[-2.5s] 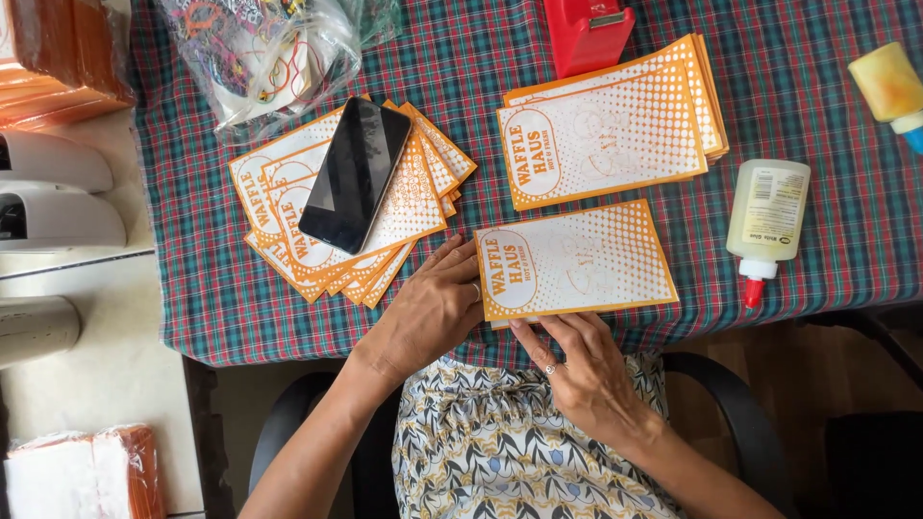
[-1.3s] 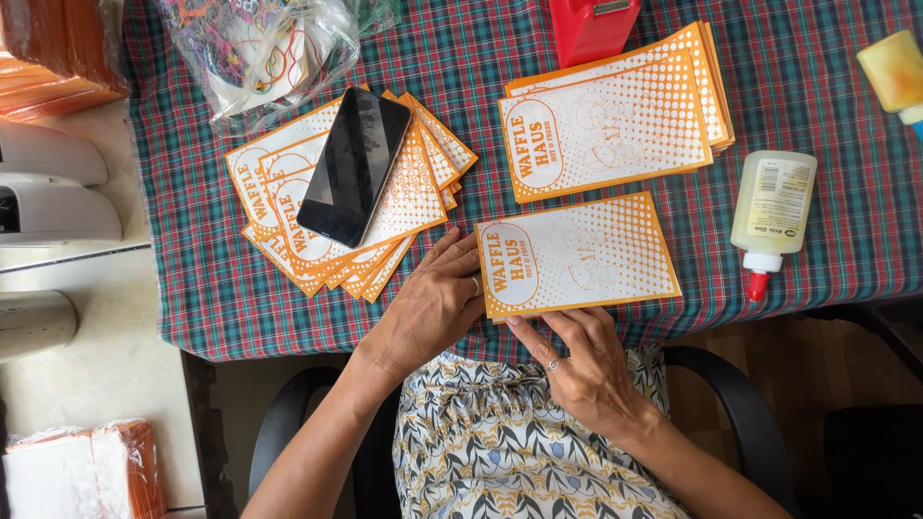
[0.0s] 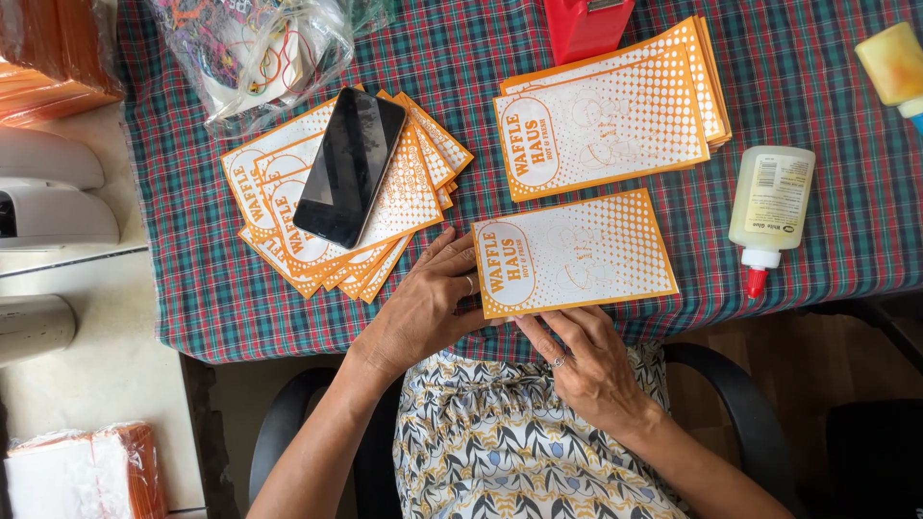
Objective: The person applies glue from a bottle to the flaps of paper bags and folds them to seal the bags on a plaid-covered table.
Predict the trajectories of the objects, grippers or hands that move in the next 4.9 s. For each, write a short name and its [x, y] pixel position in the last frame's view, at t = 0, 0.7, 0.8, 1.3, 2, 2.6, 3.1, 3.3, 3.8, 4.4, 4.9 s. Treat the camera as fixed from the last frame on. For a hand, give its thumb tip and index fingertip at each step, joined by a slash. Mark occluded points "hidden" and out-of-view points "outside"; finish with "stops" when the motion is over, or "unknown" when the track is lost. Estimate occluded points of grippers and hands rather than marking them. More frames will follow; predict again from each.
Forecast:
orange and white Waffle Haus paper bag: [575, 255] [572, 255] [572, 254] [572, 254] [571, 257] [573, 256] [574, 255] [576, 256] [573, 256] [570, 255] [559, 242]
left hand: [506, 313]/[511, 280] [510, 317]/[504, 277] [514, 319]/[501, 273] [511, 318]/[498, 274] [513, 319]/[500, 275] [504, 316]/[499, 287] [500, 304]/[502, 290] [499, 301]/[511, 288] [511, 317]/[494, 293] [511, 321]/[504, 257] [593, 274]/[603, 250]
right hand: [569, 333]/[520, 317] [605, 328]/[554, 312] [603, 332]/[557, 315] [624, 326]/[584, 309] [696, 313]/[680, 298] [630, 332]/[579, 305] [576, 327]/[522, 313] [566, 332]/[498, 316] [581, 332]/[520, 323] [669, 323]/[670, 294] [752, 280]/[738, 264]

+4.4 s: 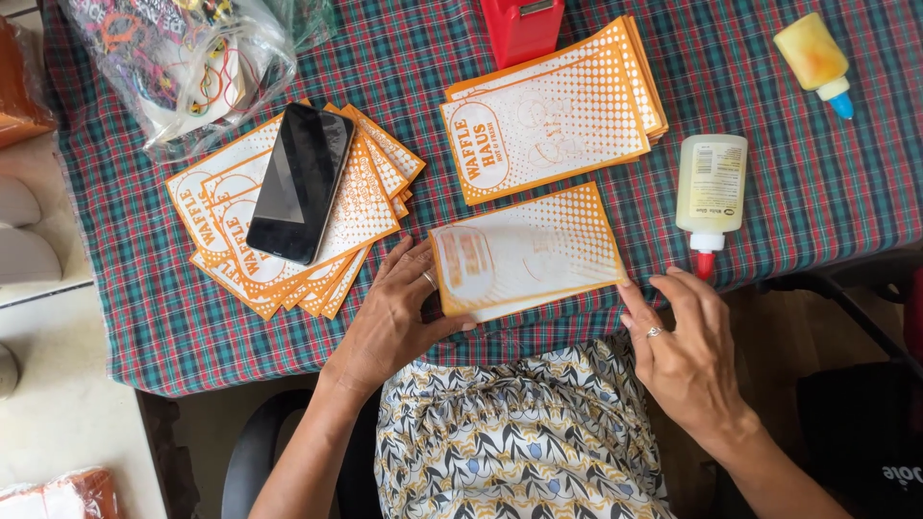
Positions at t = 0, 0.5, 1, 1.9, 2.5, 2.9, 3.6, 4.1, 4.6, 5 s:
orange and white Waffle Haus paper bag: [528, 252] [517, 241] [516, 248] [512, 240] stops
large glue bottle with red nozzle: [710, 193] [710, 193] [753, 190] [676, 199] [675, 189] [855, 289] [676, 203] [673, 206] [689, 267] [698, 285]
left hand: [476, 323]/[463, 260] [551, 269]/[558, 246] [566, 261]/[555, 203] [580, 278]/[553, 205] stops
right hand: [628, 312]/[626, 283] [699, 263]/[684, 249] [724, 212]/[755, 175] [667, 218]/[702, 195] [670, 203]/[703, 187] [863, 319]/[904, 277] [664, 220]/[710, 205] [661, 217]/[703, 203] [678, 282]/[712, 257] [688, 301]/[726, 276]

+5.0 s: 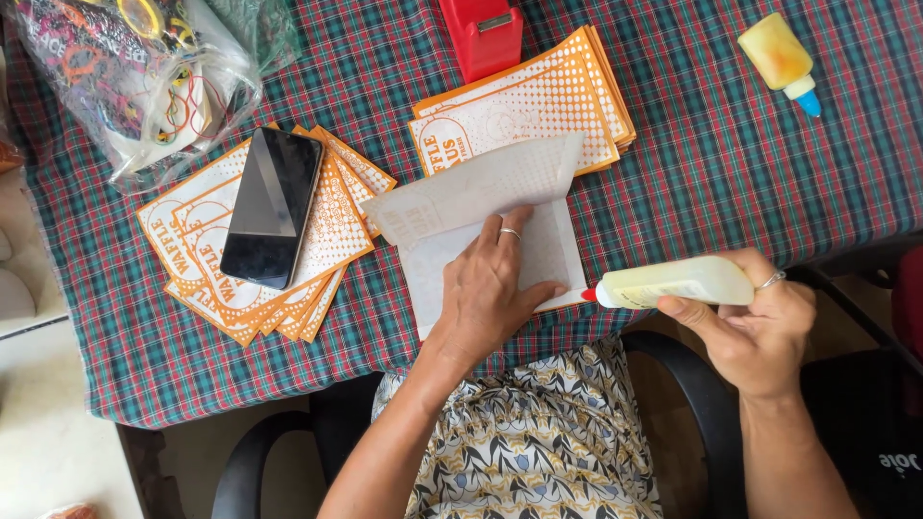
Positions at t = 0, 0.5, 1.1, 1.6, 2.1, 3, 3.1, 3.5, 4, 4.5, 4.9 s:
orange and white Waffle Haus paper bag: [485, 245] [487, 256] [481, 260] [493, 276] [495, 276] [494, 274] stops
large glue bottle with red nozzle: [672, 284] [570, 309] [685, 253] [689, 204] stops
left hand: [561, 286]/[525, 211] [520, 237]/[532, 226] [519, 292]/[534, 302] [441, 360]/[435, 358] [447, 347]/[449, 330] [446, 347]/[447, 333] [445, 347]/[446, 333] [444, 349]/[445, 332] [453, 359]/[447, 336] [505, 290]/[497, 286] [489, 271]/[500, 232]
right hand: [663, 300]/[700, 273] [569, 320]/[587, 296] [691, 263]/[718, 217] [682, 192]/[716, 164] [580, 314]/[571, 302] [582, 310]/[571, 300] [581, 310]/[572, 300] [582, 307]/[573, 299] [587, 302]/[572, 268] [589, 304]/[560, 216] [582, 305]/[552, 211]

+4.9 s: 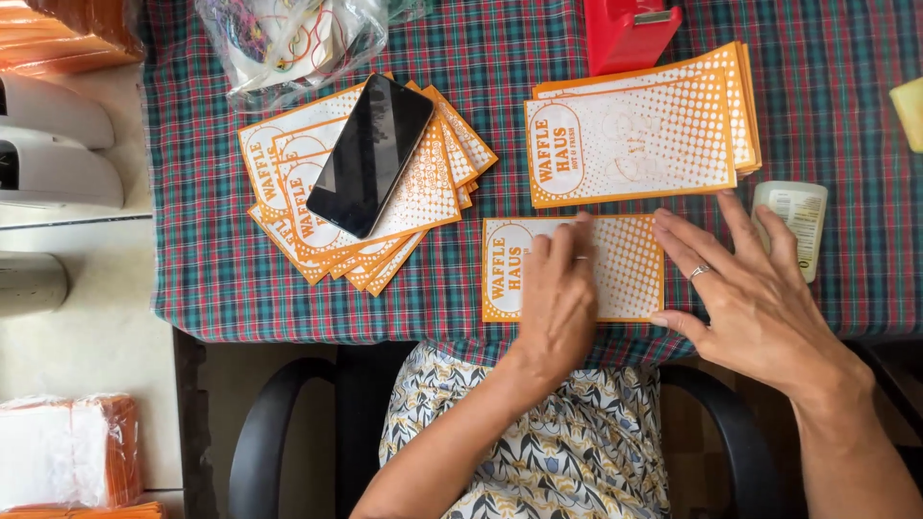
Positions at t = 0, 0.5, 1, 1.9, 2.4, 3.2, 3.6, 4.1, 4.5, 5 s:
orange and white Waffle Haus paper bag: [573, 270] [573, 264] [569, 298] [360, 191] stops
orange and white Waffle Haus paper bag: [630, 141] [630, 141] [630, 141] [630, 141] [639, 240] [606, 283] [619, 277] [617, 273] stops
black smartphone: [371, 156] [371, 156] [371, 156] [319, 143] [400, 170] [406, 165] stops
left hand: [563, 267]/[586, 231] [550, 287]/[484, 212] [439, 228]/[365, 186] [341, 200]/[227, 154] [444, 221]/[373, 180] [577, 286]/[580, 272] [589, 271]/[585, 258] [544, 298]/[585, 281] [541, 284]/[567, 278] [538, 306]/[568, 276]
right hand: [656, 322]/[656, 220] [661, 326]/[663, 218] [613, 346]/[585, 313] [428, 126]/[411, 89] [573, 320]/[614, 248] [759, 319]/[725, 312] [705, 312]/[673, 302] [727, 298]/[687, 258] [582, 352]/[573, 332] [590, 348]/[548, 327]

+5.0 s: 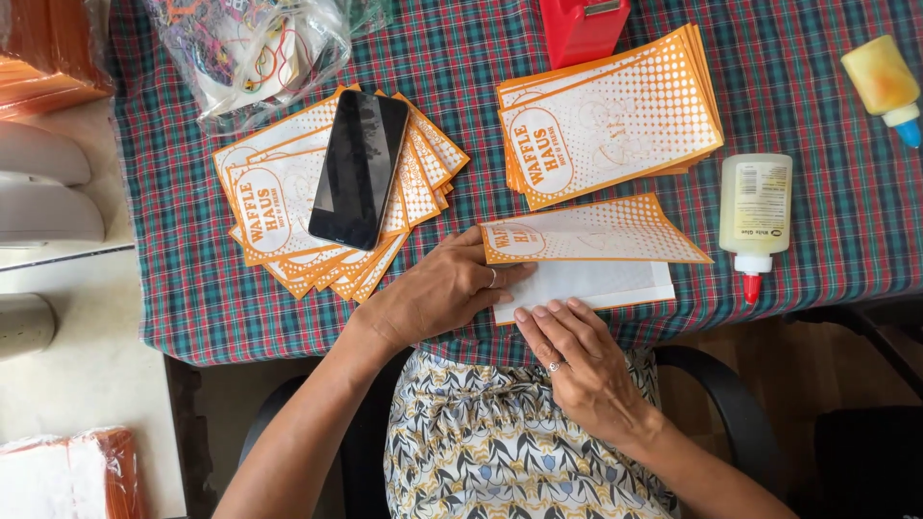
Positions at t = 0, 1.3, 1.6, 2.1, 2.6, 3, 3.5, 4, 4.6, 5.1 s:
left hand: [510, 298]/[536, 266] [525, 320]/[514, 282] [525, 323]/[519, 283] [525, 325]/[523, 276] [515, 330]/[543, 318] [512, 329]/[537, 317] [512, 327]/[541, 314] stops
right hand: [567, 336]/[522, 318] [547, 339]/[516, 320] [548, 339]/[516, 320] [579, 328]/[554, 306] [582, 331]/[557, 311] [609, 327]/[582, 305] [623, 326]/[601, 305] [626, 325]/[603, 307] [633, 322]/[608, 304] [673, 320]/[654, 299]

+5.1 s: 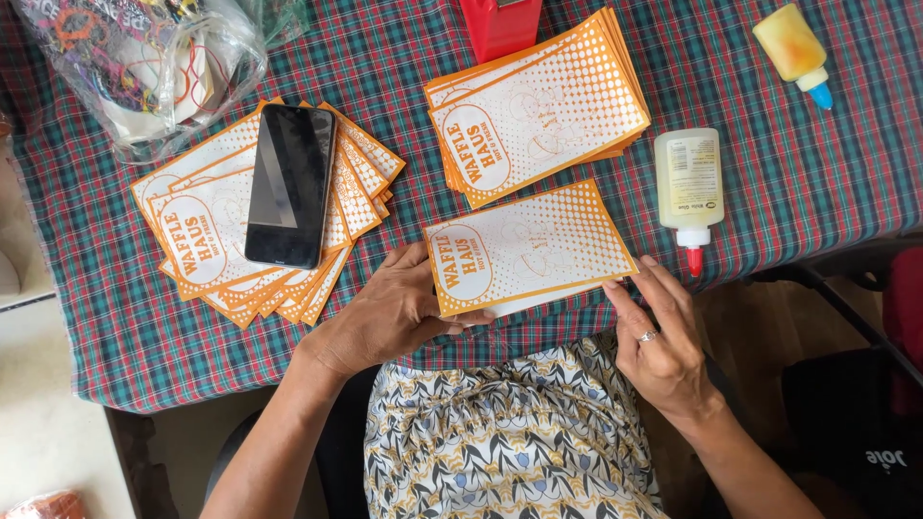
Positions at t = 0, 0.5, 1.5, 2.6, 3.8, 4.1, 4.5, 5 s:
orange and white Waffle Haus paper bag: [529, 249] [528, 251] [529, 250] [530, 250] [528, 248] [528, 248] [528, 248] [508, 238]
left hand: [468, 328]/[495, 311] [470, 329]/[494, 310] [468, 322]/[482, 291] [481, 314]/[475, 276] [475, 312]/[470, 288] [479, 318]/[472, 285] [478, 318]/[475, 274] [473, 322]/[477, 220]
right hand: [625, 303]/[603, 285] [578, 319]/[554, 303] [547, 329]/[471, 318] [623, 317]/[622, 285] [523, 346]/[449, 332] [560, 336]/[512, 314] [613, 320]/[599, 289] [596, 315]/[582, 286]

